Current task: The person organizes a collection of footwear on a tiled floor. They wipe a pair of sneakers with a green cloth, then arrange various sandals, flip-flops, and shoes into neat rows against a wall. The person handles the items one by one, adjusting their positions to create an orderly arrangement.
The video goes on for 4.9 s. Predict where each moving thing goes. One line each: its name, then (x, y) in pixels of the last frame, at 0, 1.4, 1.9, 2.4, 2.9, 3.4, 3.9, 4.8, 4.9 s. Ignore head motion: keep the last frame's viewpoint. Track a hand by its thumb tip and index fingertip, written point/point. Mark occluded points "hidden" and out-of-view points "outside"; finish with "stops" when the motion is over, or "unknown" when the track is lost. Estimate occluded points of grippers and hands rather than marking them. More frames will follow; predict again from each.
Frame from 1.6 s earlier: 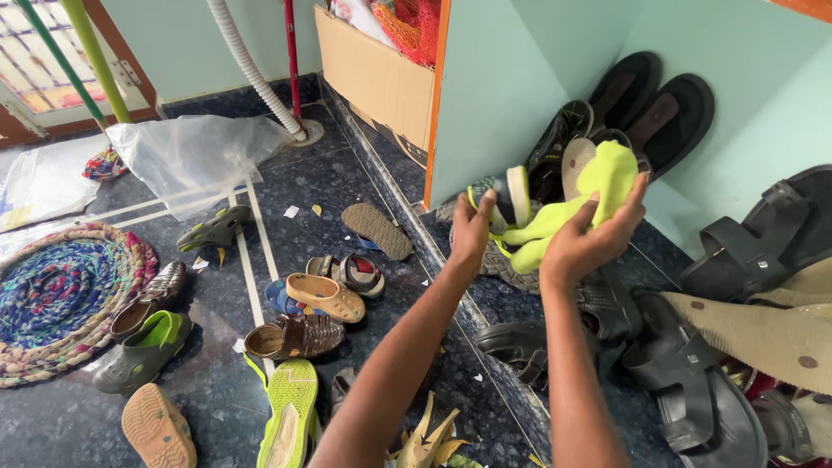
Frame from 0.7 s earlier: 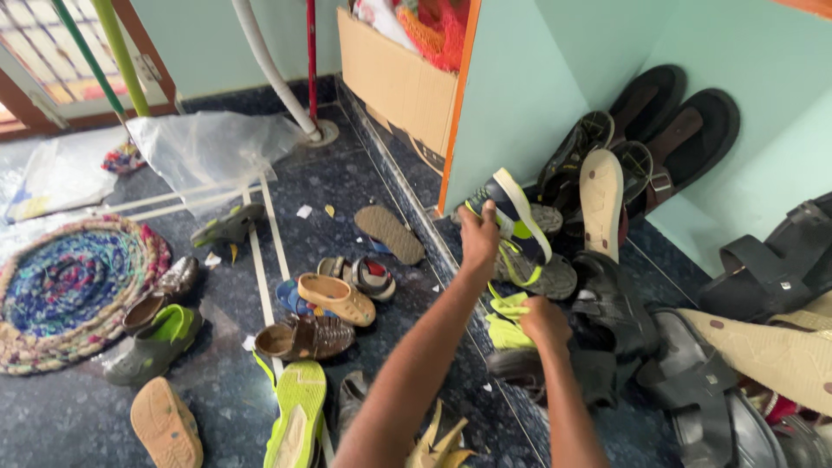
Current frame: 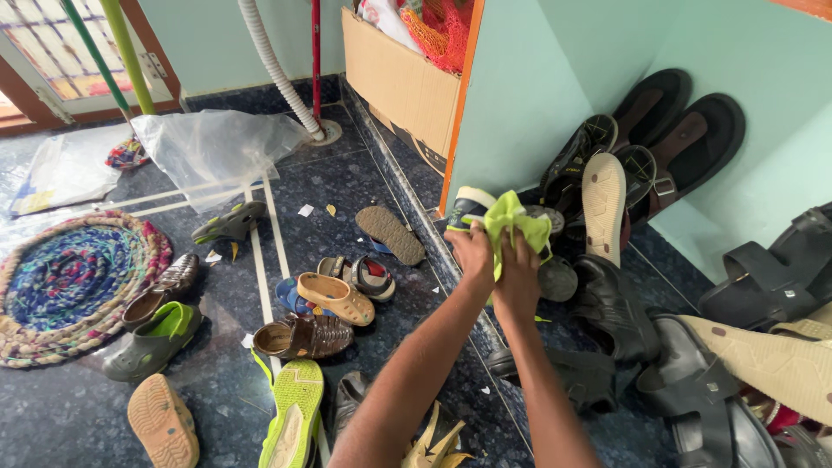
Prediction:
green cloth: (517, 224) (522, 265) (511, 301) (518, 247) (540, 246) (498, 276) (494, 236) (537, 268) (497, 291)
navy sneaker with neon laces: (473, 213) (495, 311) (464, 338) (503, 279) (491, 259) (478, 264) (465, 255) (494, 341) (486, 347)
left hand: (475, 222)/(463, 231) (514, 255)/(508, 257) (506, 283)/(493, 262) (504, 237)/(502, 231) (489, 228)/(490, 243) (466, 227)/(459, 230) (439, 233)/(438, 244) (518, 353)/(517, 339) (506, 359)/(507, 346)
right hand: (487, 263)/(506, 229) (511, 237)/(508, 210) (511, 264)/(508, 255) (528, 230)/(530, 207) (575, 223)/(581, 205) (519, 270)/(519, 247) (496, 268)/(489, 238) (534, 271)/(526, 248) (501, 294)/(499, 271)

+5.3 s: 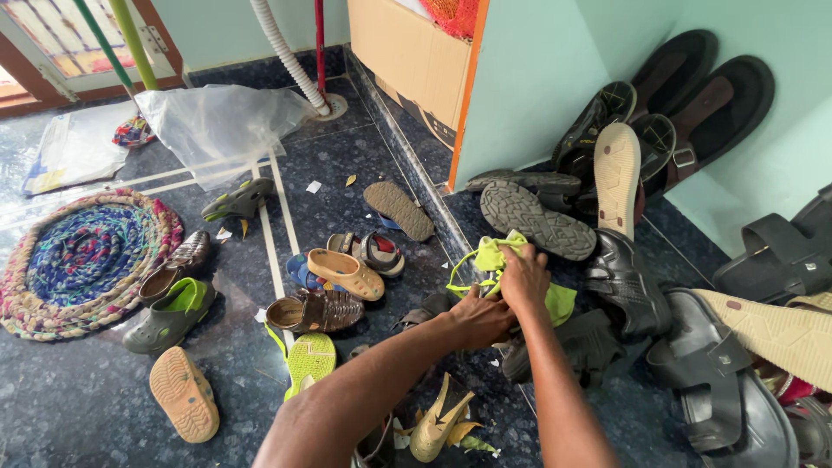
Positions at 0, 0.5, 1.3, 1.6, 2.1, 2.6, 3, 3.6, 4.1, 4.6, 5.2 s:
green cloth: (514, 266) (520, 289) (506, 266) (525, 288) (524, 296) (506, 320) (478, 352) stops
navy sneaker with neon laces: (491, 292) (505, 277) (505, 270) (505, 269) (499, 266) (496, 265) (502, 266) (529, 268) stops
black leather toe-loop sandal: (712, 380) (712, 380) (712, 380) (712, 380) (712, 380) (712, 380) (712, 380) (708, 356) (698, 354) (691, 311) (770, 237)
left hand: (509, 342)/(520, 310) (506, 330)/(509, 309) (513, 319)/(508, 300) (508, 317)/(507, 300) (509, 322)/(502, 296) (487, 317)/(491, 308) (500, 299)/(501, 296) (623, 296)/(627, 283) (699, 294)/(717, 279) (678, 300)/(713, 279) (698, 250)/(689, 235)
right hand: (509, 267)/(502, 249) (534, 287)/(533, 286) (518, 275)/(523, 260) (529, 281)/(539, 292) (523, 286)/(538, 302) (510, 306)/(522, 327) (530, 309)/(532, 308) (767, 372)/(777, 370) (725, 364)/(755, 352) (722, 315)/(731, 307) (664, 238)/(662, 226)

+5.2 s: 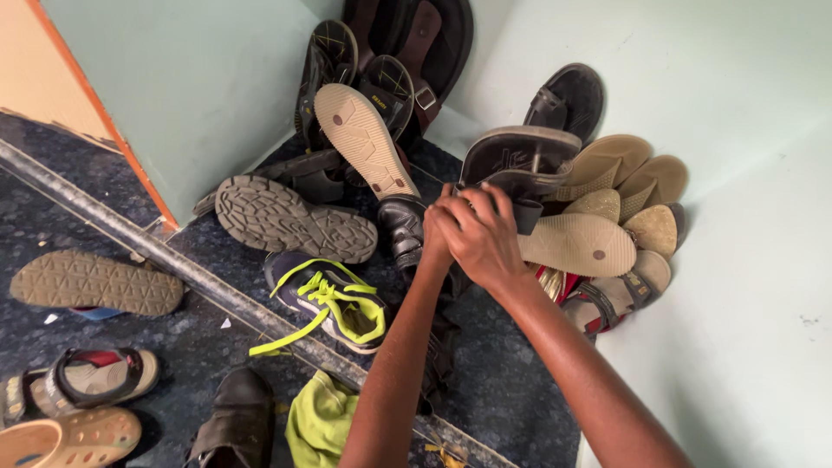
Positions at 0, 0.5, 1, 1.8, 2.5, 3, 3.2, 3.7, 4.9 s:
black leather toe-loop sandal: (517, 169) (511, 147) (489, 125) (484, 120) (472, 120) (465, 122) (464, 123) (469, 121) (482, 51)
left hand: (474, 206)/(462, 193) (442, 186)/(442, 161) (434, 165)/(428, 145) (457, 162)/(436, 145) (463, 166)/(442, 145) (463, 168)/(446, 150) (464, 167)/(447, 152) (461, 171)/(450, 156) (452, 207)/(439, 194)
right hand: (443, 219)/(437, 207) (480, 175)/(527, 167) (463, 188)/(468, 191) (468, 170)/(472, 169) (471, 165)/(475, 155) (469, 164)/(475, 153) (469, 163)/(474, 162) (469, 178)/(470, 179) (444, 261)/(459, 269)

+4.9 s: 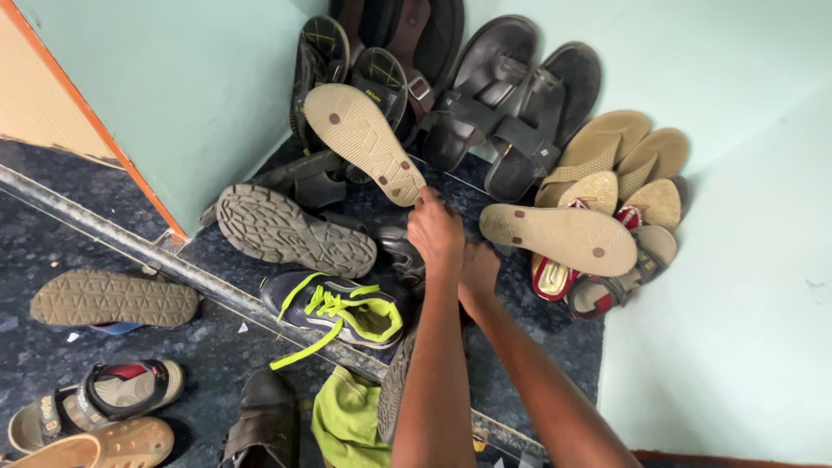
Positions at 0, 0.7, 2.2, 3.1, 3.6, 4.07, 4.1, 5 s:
beige flip-flop with maroon strap: (361, 140) (361, 144) (396, 148) (429, 151) (454, 145) (467, 149) (467, 151) (445, 124)
left hand: (446, 206)/(433, 195) (431, 186)/(396, 179) (413, 172)/(390, 173) (446, 184)/(436, 172) (454, 201)/(464, 165) (459, 191)/(464, 154) (459, 190)/(463, 152) (447, 177)/(437, 150)
right hand: (443, 257)/(458, 263) (448, 267)/(458, 243) (440, 258)/(457, 241) (556, 277)/(539, 233) (517, 249)/(521, 192) (467, 188)/(464, 179) (466, 185)/(461, 177) (439, 176)/(456, 152)

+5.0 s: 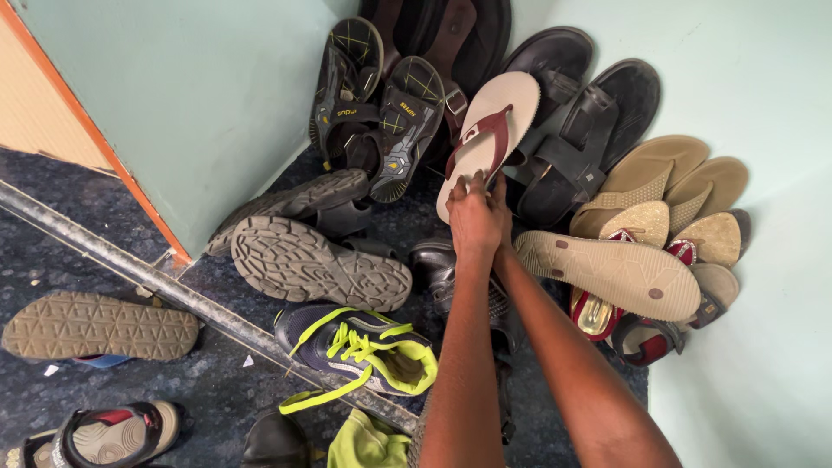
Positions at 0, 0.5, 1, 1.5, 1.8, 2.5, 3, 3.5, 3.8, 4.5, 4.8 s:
beige flip-flop with maroon strap: (608, 273) (608, 273) (608, 273) (619, 273) (608, 275) (590, 228) (568, 198) (572, 186) (580, 182) (578, 176) (575, 175)
left hand: (488, 201)/(477, 171) (487, 196)/(475, 188) (499, 186)/(476, 183) (501, 217)/(493, 206) (513, 245)/(513, 231) (513, 232)/(517, 222) (504, 226)/(505, 218) (505, 228)/(502, 221) (506, 224)/(505, 221) (505, 237)/(512, 226) (504, 241)/(513, 221)
right hand: (474, 199)/(493, 172) (482, 194)/(478, 195) (497, 188)/(475, 195) (506, 247)/(502, 227) (606, 300)/(573, 253) (556, 206)/(544, 192) (533, 265)/(554, 250) (520, 234)/(526, 229) (526, 226)/(534, 220) (554, 228)/(566, 214) (554, 226)/(564, 214)

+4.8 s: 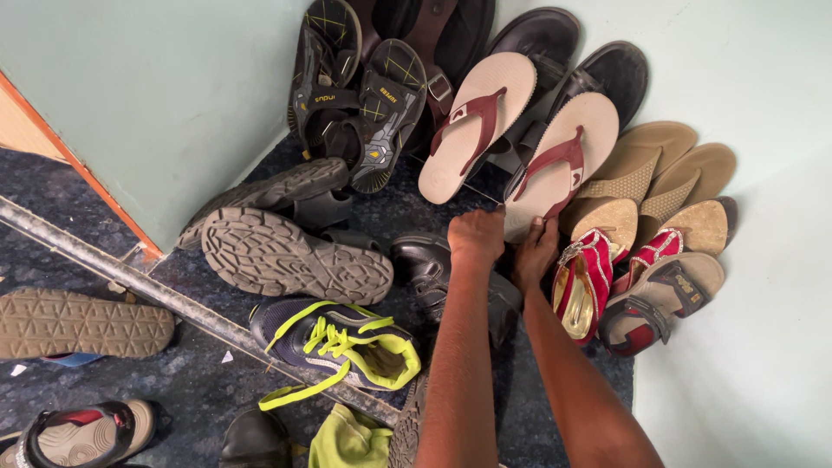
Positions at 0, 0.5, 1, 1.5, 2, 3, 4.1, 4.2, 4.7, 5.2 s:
red and gold embellished sandal: (591, 269) (591, 269) (591, 269) (591, 269) (591, 269) (596, 263) (625, 251) (629, 248) (636, 242) (642, 240)
left hand: (489, 233)/(498, 212) (490, 234)/(497, 200) (490, 229)/(488, 213) (496, 234)/(493, 231) (488, 230)/(492, 232) (599, 294)/(552, 269) (585, 280)/(579, 254) (585, 283)/(581, 259) (592, 277)/(585, 251) (590, 278)/(585, 243)
right hand: (540, 217)/(550, 204) (536, 216)/(554, 202) (528, 216)/(559, 210) (518, 231)/(542, 221) (522, 284)/(525, 272) (572, 328)/(591, 325) (571, 310)/(592, 296) (573, 305)/(592, 292) (581, 293)/(598, 286) (579, 289)/(601, 279)

